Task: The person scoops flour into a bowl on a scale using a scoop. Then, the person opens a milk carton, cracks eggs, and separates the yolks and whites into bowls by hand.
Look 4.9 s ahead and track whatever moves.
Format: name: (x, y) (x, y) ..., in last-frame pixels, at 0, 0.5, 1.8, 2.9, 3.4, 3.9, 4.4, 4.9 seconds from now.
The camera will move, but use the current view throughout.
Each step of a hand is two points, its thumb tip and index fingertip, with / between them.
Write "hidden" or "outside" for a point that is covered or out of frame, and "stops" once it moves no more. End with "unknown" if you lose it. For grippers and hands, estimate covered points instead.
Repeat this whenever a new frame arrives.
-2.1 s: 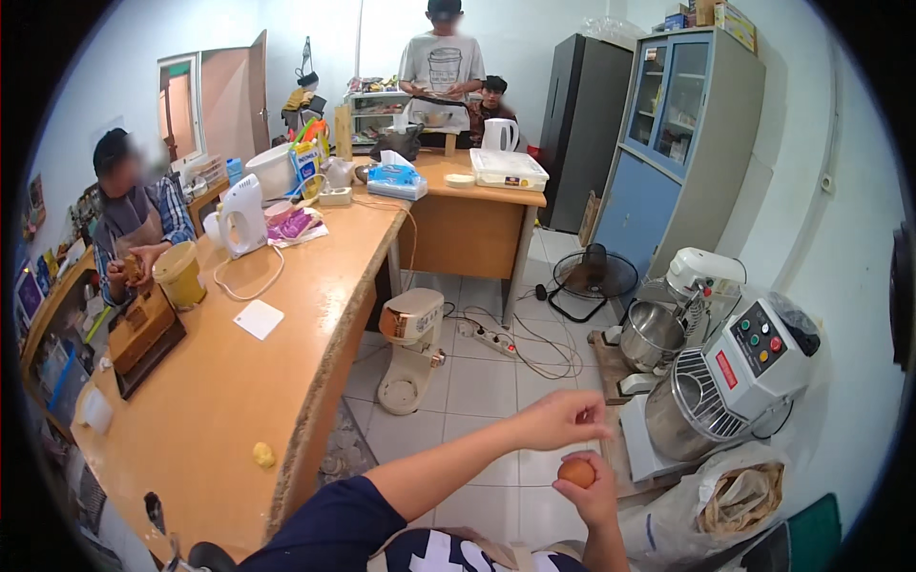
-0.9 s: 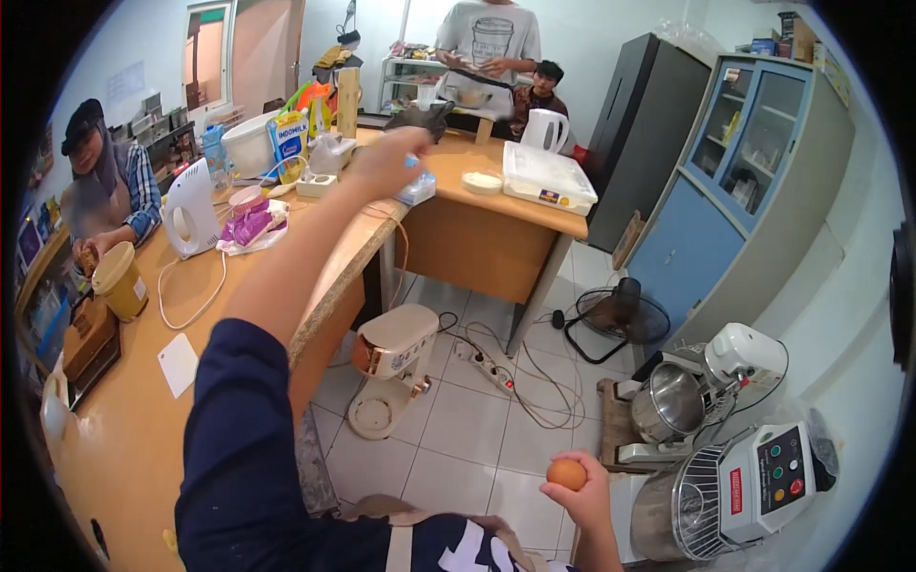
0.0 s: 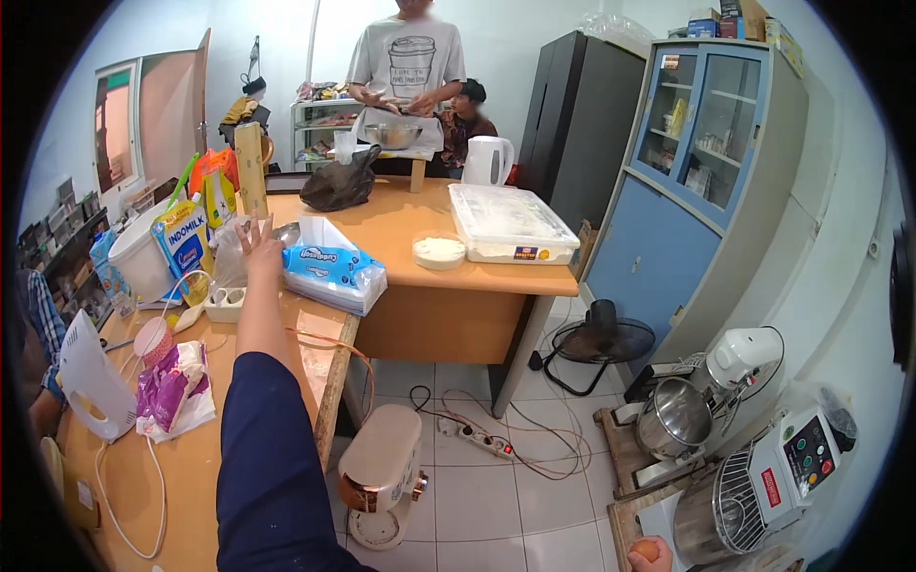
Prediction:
small steel bowl: (283, 235) (284, 191) outside outside outside outside outside outside
brown egg: (646, 551) outside outside outside outside outside outside outside
left hand: (275, 252)/(279, 250) (262, 229)/(262, 223) outside outside outside outside outside outside
right hand: (629, 551)/(635, 544) outside/(650, 566) outside outside outside outside outside outside

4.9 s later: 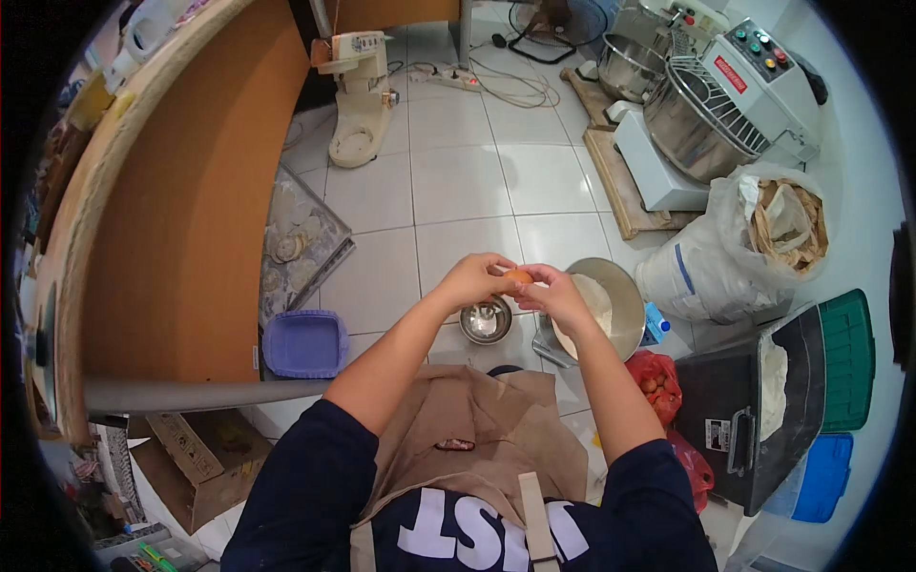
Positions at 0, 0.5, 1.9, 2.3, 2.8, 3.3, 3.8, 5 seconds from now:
brown egg: (517, 280) (493, 309) stops
left hand: (518, 283)/(516, 270) (491, 312)/(491, 306) (489, 306)/(488, 305) (485, 308)/(487, 302) (482, 310)/(487, 303) (479, 305)/(484, 302) (479, 302)/(484, 299) (482, 309)/(483, 298)
right hand: (519, 285)/(518, 273) (494, 314)/(491, 304) (491, 312)/(491, 301) (494, 314)/(498, 303) (498, 315)/(501, 302) (498, 314)/(501, 297) (508, 316)/(509, 299) (497, 322)/(507, 304)

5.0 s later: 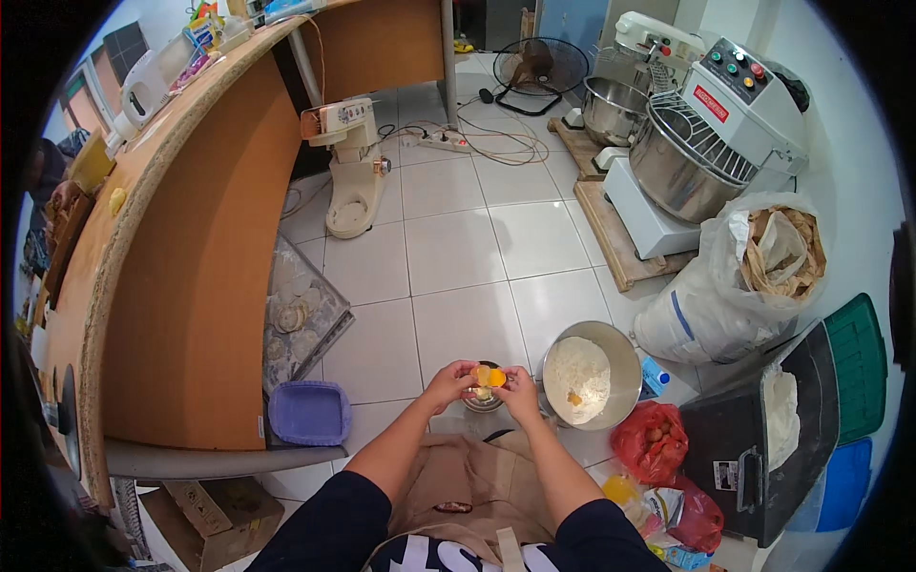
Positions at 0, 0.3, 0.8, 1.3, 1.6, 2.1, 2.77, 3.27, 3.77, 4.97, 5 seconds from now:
brown egg: (488, 376) (486, 374) (489, 370) (485, 369) (488, 372) (555, 363) (589, 370) (591, 372) (590, 369) hidden hidden
left hand: (478, 379)/(479, 367) (473, 375)/(473, 362) (477, 377)/(475, 357) (474, 377)/(474, 356) (476, 375)/(475, 366) (547, 366)/(544, 354) (577, 377)/(584, 371) (569, 382)/(580, 376) (581, 368)/(573, 355) (467, 404)/(465, 383) (472, 403)/(469, 381)
right hand: (494, 389)/(503, 371) (493, 386)/(504, 367) (495, 383)/(505, 364) (496, 384)/(506, 365) (495, 383)/(505, 363) (561, 377)/(573, 358) (602, 381)/(601, 373) (608, 390)/(607, 380) (598, 386)/(607, 369) (708, 528)/(714, 534) (707, 529)/(713, 532)

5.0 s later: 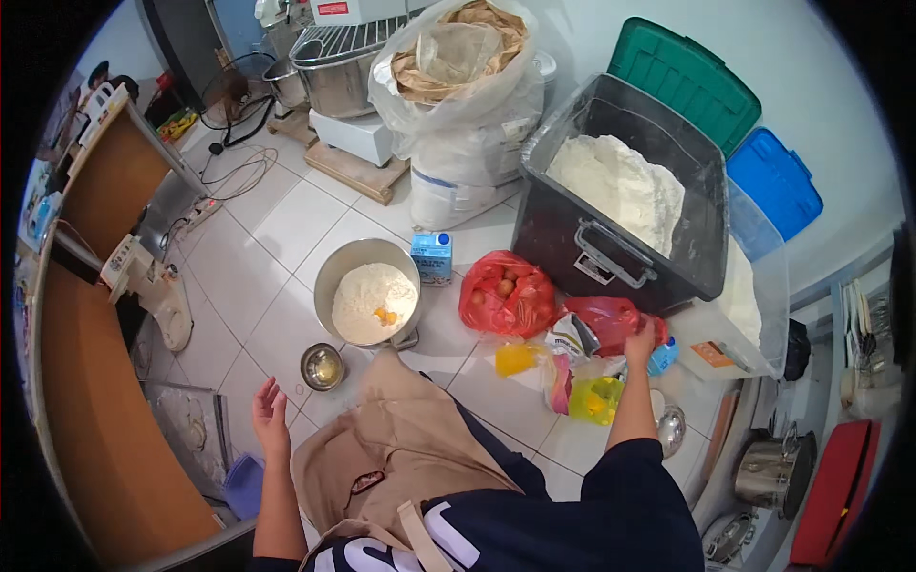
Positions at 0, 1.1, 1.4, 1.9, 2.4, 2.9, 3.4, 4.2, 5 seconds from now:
brown egg: hidden hidden (473, 318) (445, 349) (307, 380) (268, 375) (278, 363) (279, 359) (290, 352)
left hand: (286, 392)/(275, 378) (284, 454)/(272, 439) (283, 463)/(270, 449) (282, 479)/(265, 466) (319, 395)/(292, 361) (286, 374)/(274, 357) (290, 369)/(277, 355) (293, 365)/(276, 347) (280, 356)/(285, 350)
right hand: (641, 323)/(652, 320) (484, 308)/(491, 298) (465, 323)/(474, 307) (441, 356)/(442, 341) (307, 350)/(307, 375) (253, 368)/(271, 368) (256, 342)/(271, 348) (276, 345)/(283, 342) (295, 355)/(290, 342)

